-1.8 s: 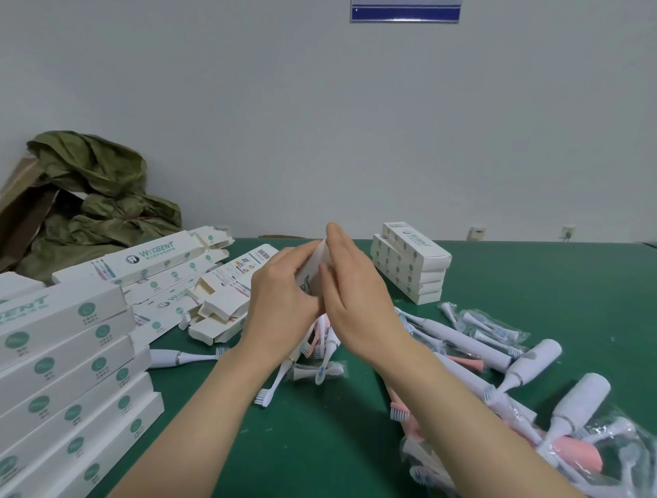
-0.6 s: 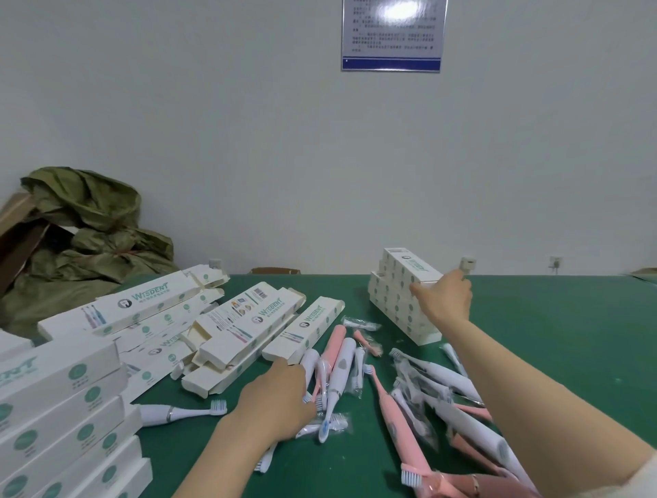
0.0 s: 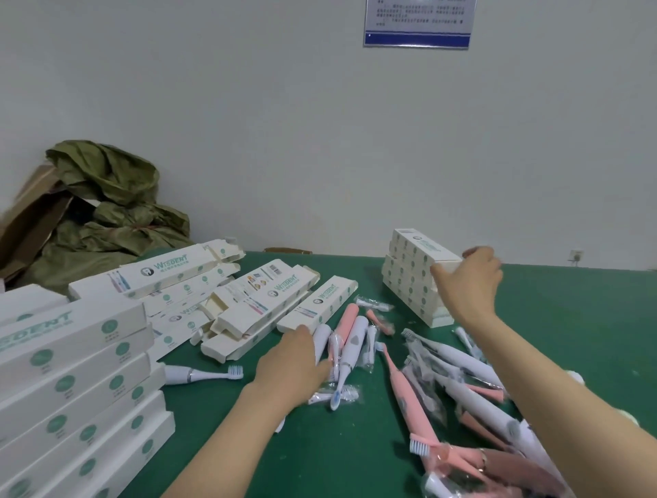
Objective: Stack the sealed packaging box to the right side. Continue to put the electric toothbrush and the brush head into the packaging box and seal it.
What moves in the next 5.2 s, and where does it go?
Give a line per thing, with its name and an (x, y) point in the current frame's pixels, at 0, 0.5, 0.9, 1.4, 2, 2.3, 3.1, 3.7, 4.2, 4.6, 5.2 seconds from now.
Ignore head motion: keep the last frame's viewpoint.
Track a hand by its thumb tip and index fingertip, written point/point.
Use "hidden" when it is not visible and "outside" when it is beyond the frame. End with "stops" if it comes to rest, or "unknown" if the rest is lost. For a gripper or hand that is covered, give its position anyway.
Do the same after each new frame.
white Wisdent toothbrush box: (319, 304) (328, 310) (328, 310) (335, 293) (367, 265) (359, 279) (351, 278) (342, 282) (343, 278) (372, 291) (360, 291)
left hand: (329, 356)/(311, 350) (309, 330)/(295, 320) (285, 295)/(294, 291) (348, 299)/(307, 242) (385, 272)/(368, 239) (375, 289)/(372, 268) (371, 295)/(341, 259) (362, 292)/(350, 264) (341, 292)/(308, 252) (356, 344)/(345, 292) (352, 329)/(341, 247)
right hand: (438, 262)/(466, 254) (356, 360)/(361, 371) (367, 350)/(360, 343) (357, 330)/(356, 302) (391, 254)/(365, 243) (377, 259)/(352, 248) (376, 262)/(360, 234) (354, 276)/(346, 242) (383, 276)/(363, 288) (374, 280)/(373, 280) (416, 263)/(406, 285)

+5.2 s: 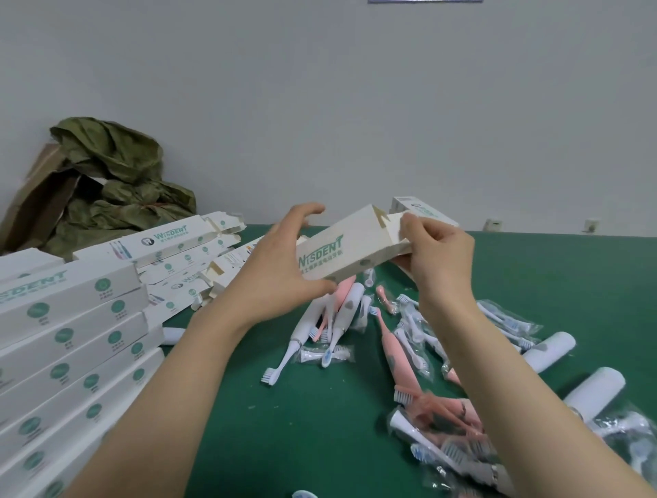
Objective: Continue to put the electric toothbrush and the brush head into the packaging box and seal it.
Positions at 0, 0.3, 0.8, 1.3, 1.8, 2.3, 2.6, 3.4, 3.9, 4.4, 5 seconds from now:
white Wisdent toothbrush box: (344, 246) (349, 263) (335, 256) (288, 237) (278, 237) (289, 261) (312, 265) (305, 251) (306, 252) (316, 265) (331, 281)
pink electric toothbrush: (340, 295) (340, 295) (340, 295) (340, 295) (328, 312) (347, 215) (401, 198) hidden hidden hidden hidden
wrapped pink brush head: (386, 299) (386, 299) (386, 299) (386, 299) (386, 299) (386, 299) (386, 299) (386, 299) (375, 257) (336, 269) (349, 283)
left hand: (339, 286)/(328, 205) (360, 249)/(371, 234) (365, 271)/(355, 233) (302, 245)/(297, 211) (291, 244)/(286, 212) (302, 271)/(301, 240) (329, 276)/(323, 240) (325, 261)/(315, 226) (324, 262)/(318, 228) (341, 284)/(326, 241) (356, 304)/(346, 254)
right hand: (404, 221)/(392, 242) (373, 227)/(370, 253) (366, 234)/(351, 241) (361, 272)/(357, 284) (334, 284)/(340, 288) (349, 202)/(353, 215) (404, 194)/(401, 198) (378, 227)/(369, 237) (377, 250)/(388, 271) (353, 267)/(348, 274) (345, 263)/(350, 260)

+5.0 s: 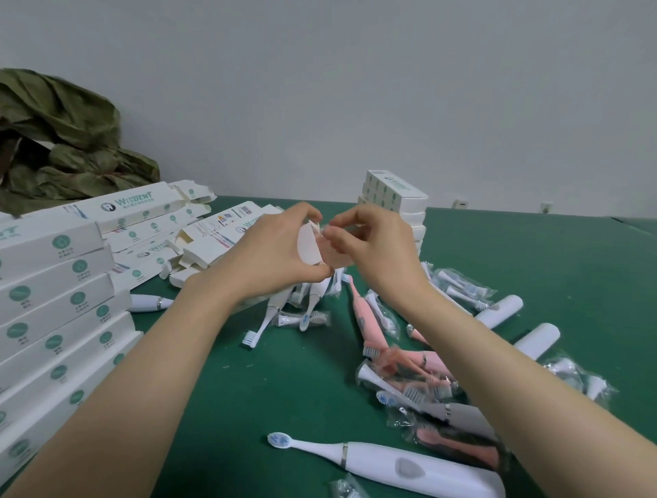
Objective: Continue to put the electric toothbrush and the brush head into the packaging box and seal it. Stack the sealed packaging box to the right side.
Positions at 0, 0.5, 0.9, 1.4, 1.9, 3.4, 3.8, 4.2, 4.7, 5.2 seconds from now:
white Wisdent toothbrush box: (309, 244) (326, 261) (330, 260) (324, 246) (320, 235) (327, 242) (330, 240) (327, 240) (400, 142) (402, 168)
wrapped pink brush head: (418, 335) (432, 342) (400, 276) (343, 251) (337, 232) hidden hidden hidden hidden hidden
left hand: (333, 266)/(323, 219) (337, 278)/(329, 229) (340, 283)/(335, 232) (338, 274)/(330, 222) (343, 261)/(328, 211) (336, 273)/(316, 237) (339, 262)/(319, 250) (327, 269)/(322, 223) (317, 284)/(314, 278) (373, 236)/(381, 236)
right hand: (323, 226)/(328, 223) (421, 330)/(431, 326) (389, 272)/(401, 284) (337, 246)/(336, 249) (334, 217)/(348, 209) (354, 225)/(332, 232) (344, 225)/(340, 203) (322, 270)/(325, 201) (403, 162)/(436, 150) (399, 193)/(429, 180)

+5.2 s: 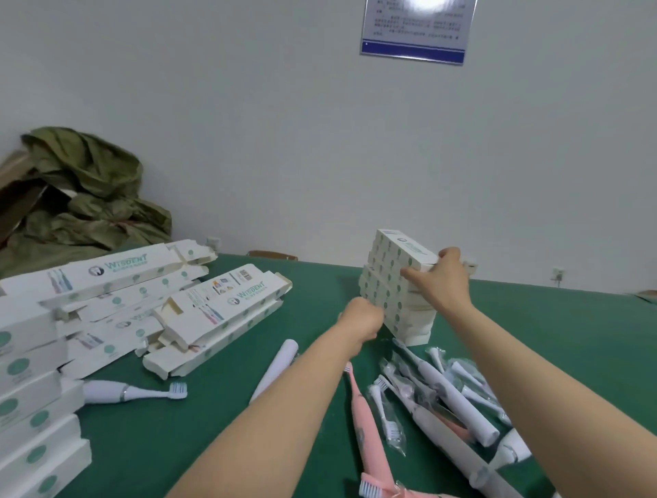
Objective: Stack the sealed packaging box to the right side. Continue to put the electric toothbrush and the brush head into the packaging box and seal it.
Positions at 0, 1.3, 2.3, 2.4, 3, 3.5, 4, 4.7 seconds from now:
white Wisdent toothbrush box: (407, 249) (462, 252) (465, 258) stops
white Wisdent toothbrush box: (226, 307) (226, 307) (257, 289) (230, 302) (278, 271) (289, 258) (306, 268) (291, 266)
left hand: (375, 314)/(384, 315) (445, 329)/(438, 308) (243, 307)/(242, 286) (209, 326)/(187, 301) (275, 306)/(252, 245) (301, 277)/(306, 244) (337, 302)/(316, 243) (303, 284)/(302, 233)
right hand: (403, 268)/(436, 257) (459, 273)/(484, 256) (347, 328)/(340, 322) (326, 350)/(318, 351) (274, 300)/(301, 232) (311, 237)/(266, 226) (326, 249)/(290, 237) (283, 260)/(293, 221)

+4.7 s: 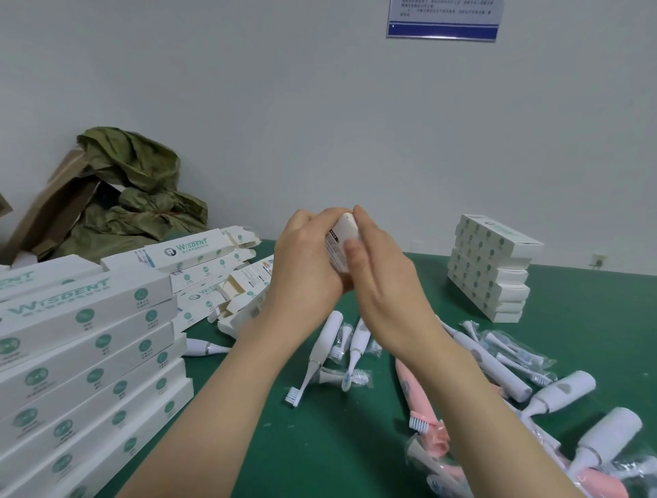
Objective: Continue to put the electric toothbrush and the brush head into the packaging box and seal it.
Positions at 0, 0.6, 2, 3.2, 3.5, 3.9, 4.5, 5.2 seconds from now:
white Wisdent toothbrush box: (342, 242) (362, 263) (364, 263) (331, 266) (336, 258) (340, 271) stops
white electric toothbrush: (358, 345) (358, 345) (358, 345) (377, 362) (389, 327) (446, 226) (361, 261) hidden
wrapped white brush head: (344, 378) (344, 378) (344, 378) (344, 378) (344, 378) (344, 378) (344, 378) (377, 332)
left hand: (358, 255)/(356, 211) (328, 244)/(314, 222) (380, 286)/(385, 280) (356, 279)/(352, 237) (359, 273)/(353, 227) (358, 282)/(348, 242) (367, 279)/(354, 239) (362, 288)/(350, 247)
right hand: (348, 232)/(348, 202) (425, 254)/(417, 275) (388, 257)/(380, 262) (347, 335)/(366, 330) (384, 303)/(390, 313) (455, 219)/(482, 207) (367, 257)/(368, 241) (376, 332)/(377, 340)

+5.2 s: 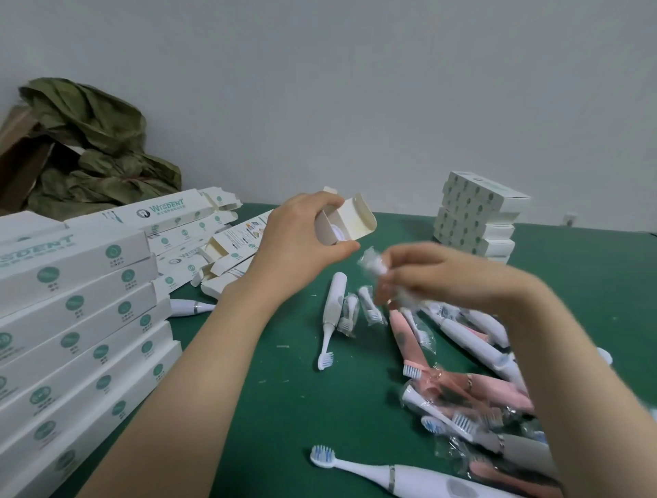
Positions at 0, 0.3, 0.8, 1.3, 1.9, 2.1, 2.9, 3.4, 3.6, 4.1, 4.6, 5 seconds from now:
white Wisdent toothbrush box: (334, 226) (341, 238) (346, 242) (341, 235) (335, 237) (334, 233) (347, 252) (350, 254) (344, 241) (348, 239) (349, 235) (365, 229)
wrapped white brush head: (385, 273) (370, 232) (381, 221) (362, 245) hidden hidden hidden hidden hidden hidden hidden hidden
wrapped white brush head: (371, 306) (371, 306) (371, 306) (371, 306) (360, 299) (382, 256) (390, 229) (369, 241) (367, 228) hidden hidden hidden
left hand: (357, 241)/(343, 198) (370, 263)/(358, 218) (373, 271)/(361, 213) (372, 262)/(360, 209) (366, 266)/(348, 209) (365, 261)/(345, 205) (370, 282)/(357, 228) (376, 285)/(366, 230) (371, 267)/(353, 213) (376, 264)/(365, 214) (381, 269)/(363, 201) (397, 249)/(372, 199)
right hand: (373, 284)/(373, 292) (371, 229)/(367, 233) (388, 211)/(396, 198) (377, 242)/(343, 228) (368, 302)/(374, 304) (398, 249)/(391, 257) (390, 222)/(386, 222) (357, 243)/(347, 228) (373, 224)/(384, 208) (372, 233)/(351, 209) (380, 221)/(379, 218) (396, 201)/(386, 205)

